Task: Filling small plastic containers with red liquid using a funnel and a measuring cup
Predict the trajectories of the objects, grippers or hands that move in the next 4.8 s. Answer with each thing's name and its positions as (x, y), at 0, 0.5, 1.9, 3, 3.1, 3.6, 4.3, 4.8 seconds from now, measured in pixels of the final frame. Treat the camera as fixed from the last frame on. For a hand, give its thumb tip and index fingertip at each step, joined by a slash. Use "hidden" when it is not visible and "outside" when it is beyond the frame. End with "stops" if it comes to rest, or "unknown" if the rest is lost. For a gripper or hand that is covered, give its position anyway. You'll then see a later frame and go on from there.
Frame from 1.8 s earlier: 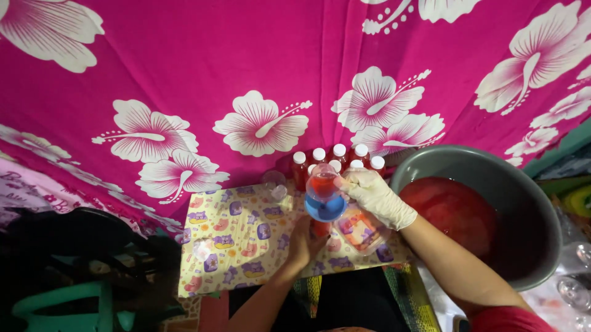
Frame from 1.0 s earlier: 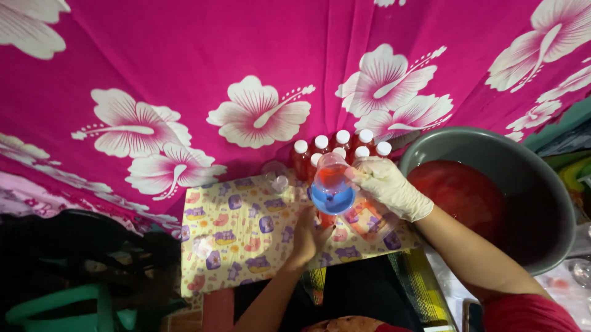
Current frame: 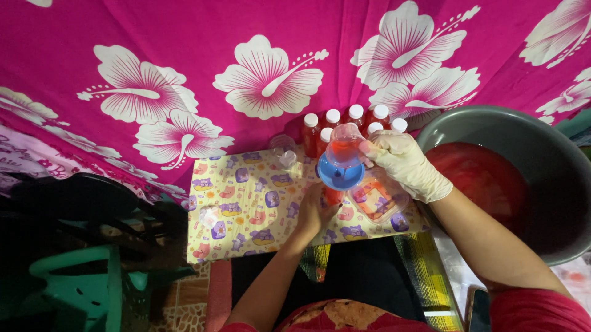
clear pinkish plastic measuring cup: (344, 144) (344, 143) (345, 140) (350, 133) (351, 133) (349, 140) (345, 154) (350, 144)
left hand: (342, 205)/(329, 183) (320, 220)/(319, 208) (315, 213)/(303, 194) (342, 204)/(332, 180) (341, 204)/(331, 181) stops
right hand: (358, 149)/(369, 166) (360, 151)/(369, 166) (363, 146)/(373, 161) (366, 143)/(377, 149) (368, 143)/(378, 148) (367, 155)/(372, 153) (370, 171)/(366, 156) (373, 154)/(376, 147)

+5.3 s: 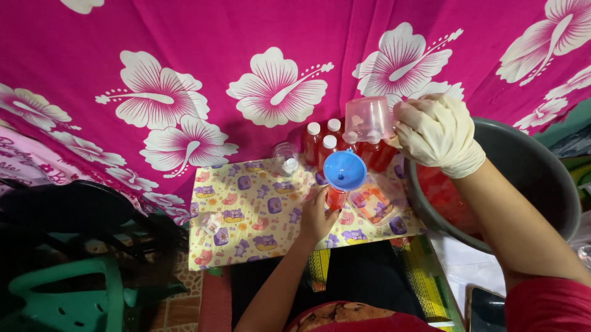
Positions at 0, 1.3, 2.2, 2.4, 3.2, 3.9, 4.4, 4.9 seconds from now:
clear pinkish plastic measuring cup: (368, 119) (373, 121) (360, 136) (358, 138) (354, 148) (360, 144) (352, 152) (355, 150)
right hand: (392, 131)/(393, 122) (393, 138)/(399, 131) (381, 149)/(383, 143) (381, 152)/(382, 146) (377, 164)/(375, 156) (379, 163)/(381, 154) (374, 169)/(372, 160) (373, 167)/(378, 161)

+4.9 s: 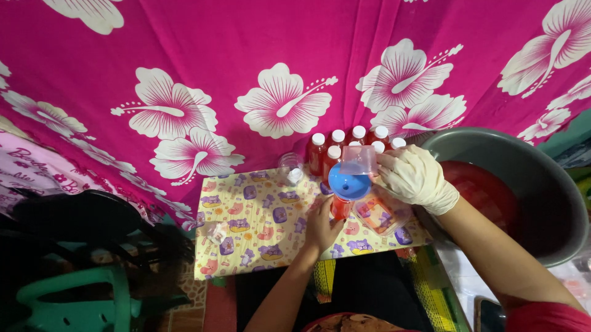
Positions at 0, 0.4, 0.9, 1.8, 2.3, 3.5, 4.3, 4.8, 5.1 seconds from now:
clear pinkish plastic measuring cup: (358, 160) (358, 160) (357, 158) (434, 148) (453, 172) (446, 172) (447, 170) (434, 182) (451, 180)
right hand: (377, 178)/(382, 172) (375, 178)/(381, 171) (374, 179)/(381, 171) (452, 137)/(452, 158) (456, 162)/(470, 177) (456, 174)/(457, 182) (451, 167)/(450, 173) (428, 181)/(430, 183) (454, 174)/(455, 180)

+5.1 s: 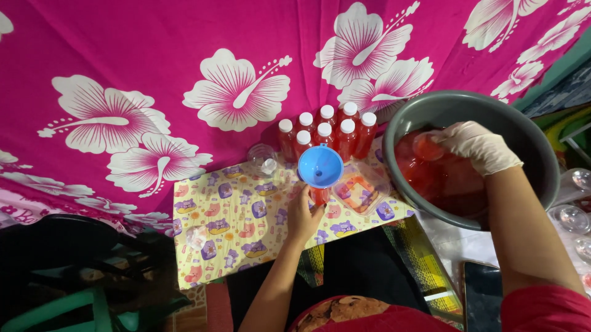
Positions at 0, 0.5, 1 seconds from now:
right hand: (430, 139)/(432, 146) (425, 150)/(416, 145) (423, 142)/(425, 143)

